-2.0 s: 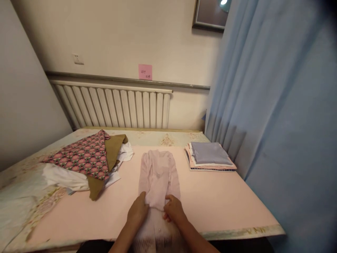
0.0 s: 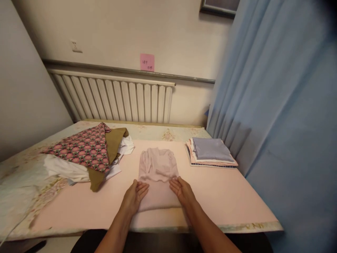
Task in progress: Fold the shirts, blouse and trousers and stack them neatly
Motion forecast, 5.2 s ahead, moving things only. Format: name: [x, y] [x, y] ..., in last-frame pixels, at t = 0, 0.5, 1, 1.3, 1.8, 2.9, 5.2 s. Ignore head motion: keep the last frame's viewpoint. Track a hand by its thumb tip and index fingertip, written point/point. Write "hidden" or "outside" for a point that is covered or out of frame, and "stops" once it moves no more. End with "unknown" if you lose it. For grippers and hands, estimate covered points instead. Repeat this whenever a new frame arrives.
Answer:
left hand: [138, 180]/[142, 183] [159, 196]/[161, 185] [158, 196]/[161, 184] [158, 197]/[161, 185] [158, 197]/[160, 185] [159, 193]/[160, 187] unknown
right hand: [178, 176]/[175, 178] [163, 198]/[160, 185] [162, 198]/[162, 185] [164, 201]/[164, 187] stops

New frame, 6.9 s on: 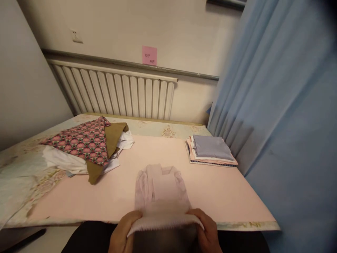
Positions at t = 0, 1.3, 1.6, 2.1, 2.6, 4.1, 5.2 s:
pale pink shirt: [163, 200] [159, 183] stops
left hand: [135, 226]/[141, 216] [163, 182]/[163, 171] [161, 182]/[163, 171] [158, 182]/[160, 173] [152, 184]/[154, 174] [170, 184]/[171, 176] [152, 185]/[153, 175]
right hand: [195, 220]/[188, 214] [166, 178]/[162, 169] [164, 180]/[159, 172] [162, 181]/[159, 173] [157, 182]/[154, 175] [170, 190]/[168, 178] [158, 186]/[156, 178]

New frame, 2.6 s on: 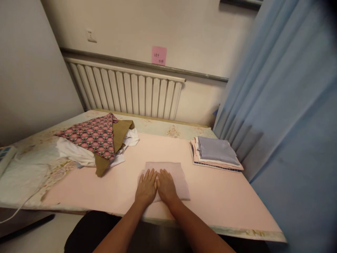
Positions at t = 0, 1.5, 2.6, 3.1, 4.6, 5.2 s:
pale pink shirt: [163, 181] [164, 181] [163, 181] [162, 180] [166, 181] [192, 162]
left hand: [155, 181]/[157, 172] [172, 183]/[174, 175] [155, 183]/[157, 173] [156, 182]/[157, 172] [149, 179]/[144, 183] [175, 161]/[173, 157]
right hand: [160, 179]/[158, 173] [173, 189]/[171, 177] [161, 184]/[160, 176] [172, 186]/[172, 177] [179, 178]/[180, 181] [201, 164]/[199, 160]

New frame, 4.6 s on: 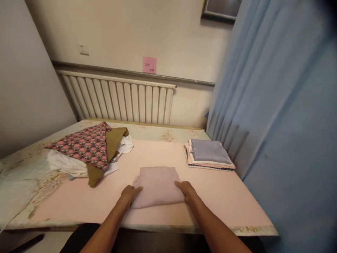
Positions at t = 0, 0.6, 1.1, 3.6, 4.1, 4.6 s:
pale pink shirt: [158, 186] [179, 167] [213, 139] [196, 149] stops
pink and black patterned blouse: [86, 145] [86, 145] [86, 145] [86, 145] [84, 147] [85, 138]
left hand: [142, 186]/[137, 191] [167, 165]/[166, 161] [201, 139]/[200, 136] [138, 174]/[141, 175] unknown
right hand: [173, 182]/[174, 185] [193, 167]/[191, 163] [226, 139]/[224, 137] [127, 158]/[125, 157] [91, 163]/[89, 161] [100, 140]/[100, 145]

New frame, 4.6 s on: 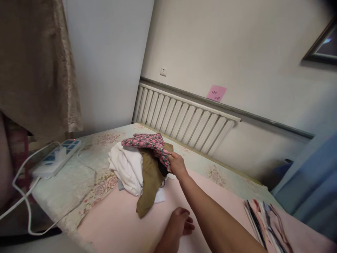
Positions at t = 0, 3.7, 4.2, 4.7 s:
pink and black patterned blouse: [150, 144] [216, 229] [215, 228] [212, 237]
left hand: [190, 210]/[189, 213] [203, 219]/[199, 225] [194, 230]/[195, 225] [187, 242]/[189, 232]
right hand: [168, 156]/[166, 160] [250, 230]/[249, 227] outside outside

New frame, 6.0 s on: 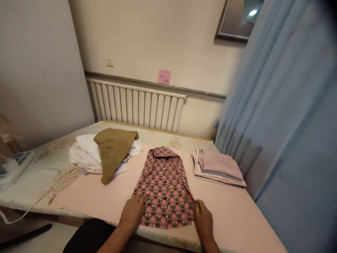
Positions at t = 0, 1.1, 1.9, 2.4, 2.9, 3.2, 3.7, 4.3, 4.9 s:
pink and black patterned blouse: [164, 187] [162, 186] [163, 186] [163, 186] [163, 188] [163, 189] [162, 189] [160, 181] [161, 176]
left hand: [141, 204]/[144, 200] [140, 206]/[145, 207] [141, 206]/[145, 205] [129, 210]/[133, 205] [128, 213]/[133, 206] [134, 209]/[145, 196] [145, 207]/[150, 198] [151, 183]/[154, 181] [151, 185]/[155, 177]
right hand: [197, 204]/[194, 203] [188, 198]/[186, 202] [193, 209]/[193, 204] [199, 212]/[196, 208] [201, 223]/[195, 211] [188, 216]/[180, 202] [180, 212]/[174, 200] [168, 179]/[164, 177] [152, 156]/[152, 156]

